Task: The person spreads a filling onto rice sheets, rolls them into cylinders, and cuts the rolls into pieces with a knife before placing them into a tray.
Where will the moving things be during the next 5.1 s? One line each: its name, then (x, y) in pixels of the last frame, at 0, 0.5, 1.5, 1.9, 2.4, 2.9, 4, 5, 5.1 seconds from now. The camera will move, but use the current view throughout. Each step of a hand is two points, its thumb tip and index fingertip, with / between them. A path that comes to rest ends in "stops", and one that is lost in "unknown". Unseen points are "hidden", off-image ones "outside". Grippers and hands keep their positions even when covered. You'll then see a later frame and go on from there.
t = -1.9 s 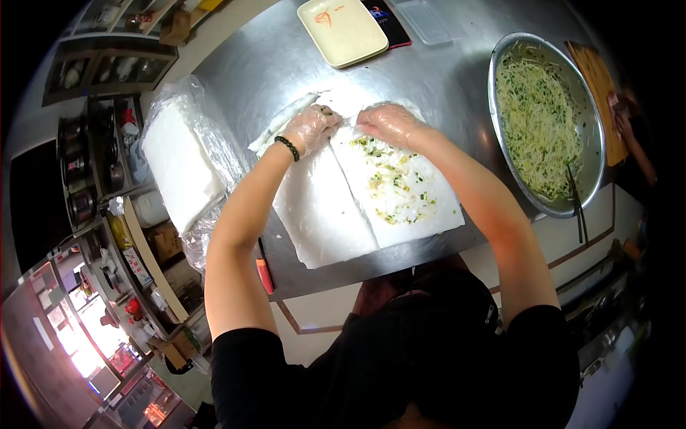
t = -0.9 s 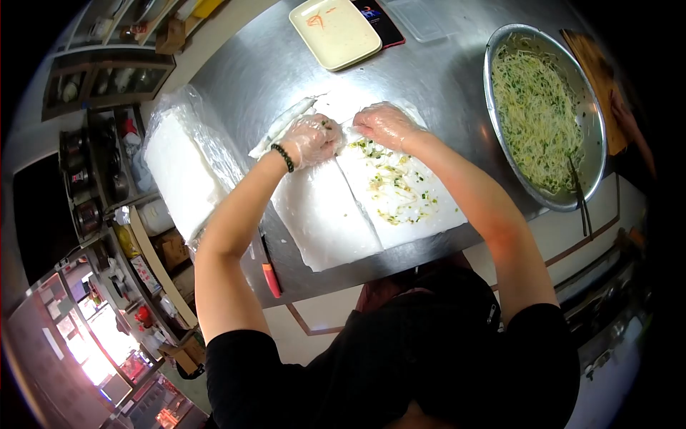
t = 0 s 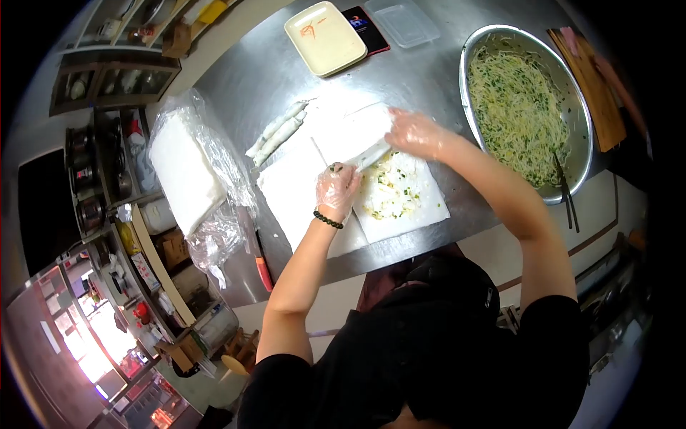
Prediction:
white rice sheet (roll): (373, 157) (378, 180) (392, 202) (394, 208) (402, 217) (410, 231) (268, 119) stops
handful of shredded vegetable filling: hidden hidden hidden hidden hidden hidden (522, 109) (424, 148) (372, 154)
left hand: (356, 175)/(351, 172) (358, 166)/(358, 157) (365, 212)/(364, 205) (365, 230)/(364, 225) (371, 236)/(374, 230) (391, 246)/(391, 234) (258, 149)/(252, 153) (315, 166)/(311, 163) (327, 161)/(324, 157)
right hand: (397, 140)/(397, 140) (386, 160)/(383, 156) (425, 200)/(420, 197) (433, 205)/(427, 201) (438, 216)/(433, 211) (436, 223)/(433, 213) (511, 102)/(516, 93) (417, 152)/(414, 142) (377, 159)/(370, 147)

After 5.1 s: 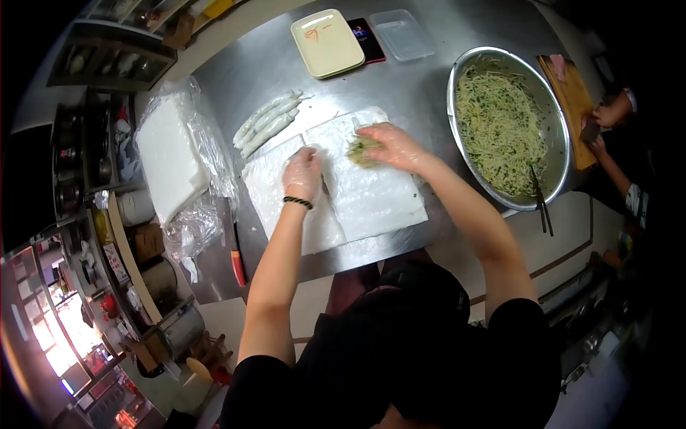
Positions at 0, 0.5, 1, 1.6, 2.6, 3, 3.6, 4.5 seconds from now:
white rice sheet (roll): (367, 176) (367, 176) (367, 176) (367, 176) (367, 176) (367, 176) (367, 176) (356, 157)
handful of shredded vegetable filling: (362, 151) (361, 166) (367, 176) (367, 170) (370, 163) stops
left hand: (316, 157)/(313, 153) (358, 196)/(353, 193) (363, 213)/(366, 205) (358, 214)/(362, 209) (306, 135)/(302, 134) (308, 131)/(305, 133) (317, 139)/(309, 135) (338, 188)/(338, 182)
right hand: (366, 157)/(360, 146) (373, 176)/(370, 168) (393, 213)/(386, 205) (394, 191)/(389, 188) (403, 183)/(398, 177) (358, 204)/(346, 195) (392, 203)/(384, 191) (388, 149)/(385, 144)

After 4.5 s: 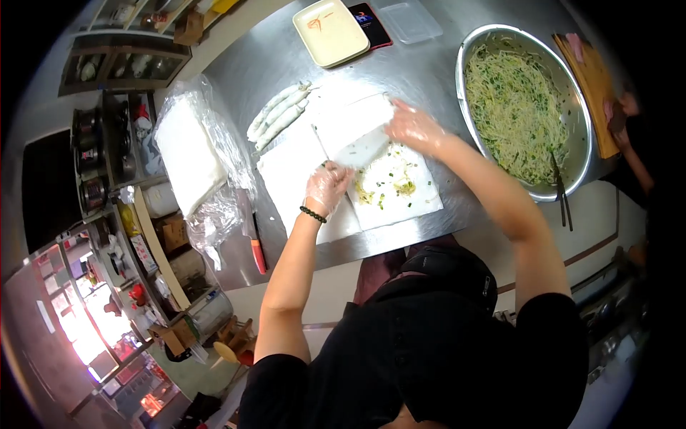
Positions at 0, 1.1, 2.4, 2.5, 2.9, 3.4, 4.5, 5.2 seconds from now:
white rice sheet (roll): (362, 147) (378, 176) (395, 202) (399, 206) (404, 223) (262, 103) (293, 114) (265, 216)
left hand: (348, 178)/(348, 171) (353, 186)/(351, 179) (370, 215)/(367, 211) (374, 222)/(371, 213) (383, 233)/(386, 224) (255, 122)/(251, 112) (289, 130)/(275, 120) (260, 211)/(258, 207)
right hand: (398, 136)/(395, 131) (407, 162)/(404, 158) (424, 197)/(421, 191) (428, 214)/(422, 206) (426, 222)/(420, 209) (282, 89)/(271, 85) (512, 104)/(517, 93) (537, 124)/(537, 117)

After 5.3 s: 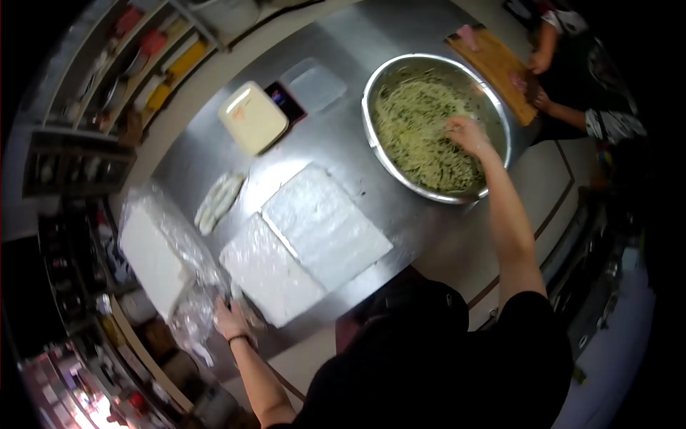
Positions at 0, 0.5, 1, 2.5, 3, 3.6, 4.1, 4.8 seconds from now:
handful of shredded vegetable filling: (454, 130) (312, 211) (311, 219) (321, 230) stops
left hand: (233, 300)/(225, 297) (275, 244)/(267, 235) (303, 227)/(300, 226) (268, 217)/(261, 212) (264, 212)/(261, 213) (261, 206)/(258, 210) (272, 213)/(269, 211) (263, 207)/(260, 208)
right hand: (456, 135)/(454, 130) (321, 207)/(311, 197) (327, 222)/(318, 215) (454, 139)/(451, 131) (358, 187)/(353, 185) (357, 240)/(346, 230) (365, 234)/(354, 227) (364, 231)/(354, 226)

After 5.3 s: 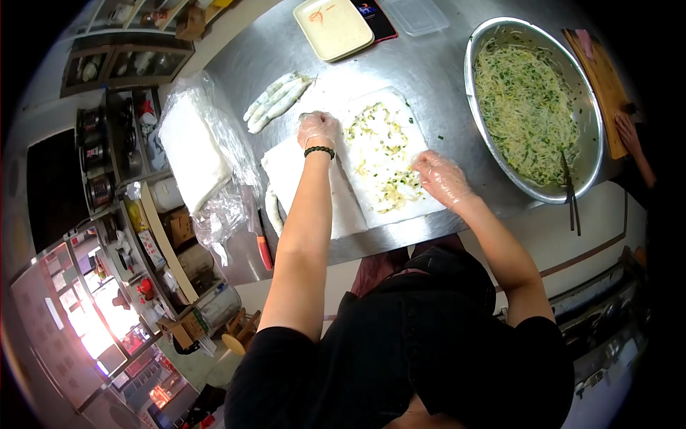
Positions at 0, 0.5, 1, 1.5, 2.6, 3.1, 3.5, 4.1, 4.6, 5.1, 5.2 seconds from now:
white rice sheet (roll): (384, 158) (384, 158) (385, 164) (390, 157) (389, 173) (393, 188) (395, 194) (401, 205) (411, 220) (283, 113) (266, 122)
left hand: (328, 118)/(323, 120) (319, 125)/(322, 120) (332, 131)/(329, 127) (349, 122)/(348, 124) (378, 174)/(373, 170) (368, 197)/(367, 191) (367, 218)/(372, 211) (378, 216)/(376, 216) (395, 233)/(393, 221) (272, 140)/(265, 126) (244, 163)/(240, 154)
right hand: (426, 177)/(417, 168) (370, 123)/(364, 119) (347, 114)/(342, 112) (394, 88)/(390, 84) (401, 167)/(400, 161) (422, 184)/(417, 182) (429, 196)/(425, 194) (429, 204)/(429, 199) (430, 218)/(426, 208) (311, 106)/(296, 93) (308, 100)/(294, 83)

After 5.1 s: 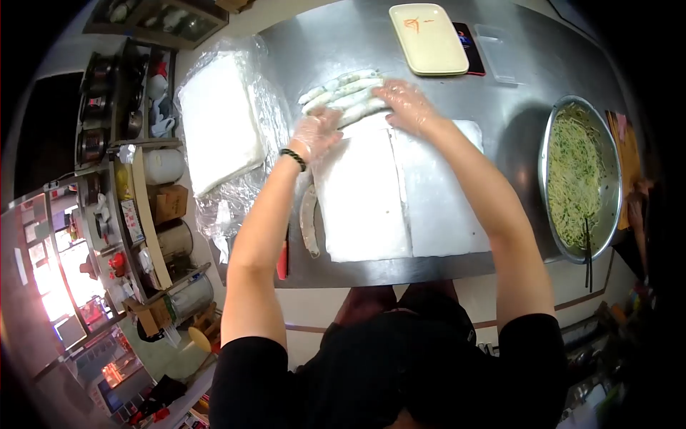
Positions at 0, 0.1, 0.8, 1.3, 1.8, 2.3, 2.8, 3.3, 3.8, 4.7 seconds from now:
white rice sheet (roll): (362, 109) (347, 114) stops
red-handled cleaver: (284, 242) (284, 242) (328, 188) (391, 82) (372, 92) (352, 79) (349, 93) (338, 106) (323, 109) (293, 216)
left hand: (339, 135)/(333, 116) (298, 151)/(293, 139) (327, 240)/(336, 245) outside/(335, 14) (376, 38)/(376, 40) (360, 27)/(362, 39) (358, 34)/(360, 39) (343, 50)/(348, 56) (335, 54)/(338, 57) (267, 223)/(267, 221)
right hand: (393, 112)/(382, 93) (394, 105)/(388, 81) (312, 215)/(313, 220) (389, 106)/(394, 90) (383, 105)/(385, 104) (362, 100)/(368, 94) (356, 115)/(364, 103) (343, 125)/(352, 114) (332, 126)/(337, 117) (314, 229)/(315, 221)

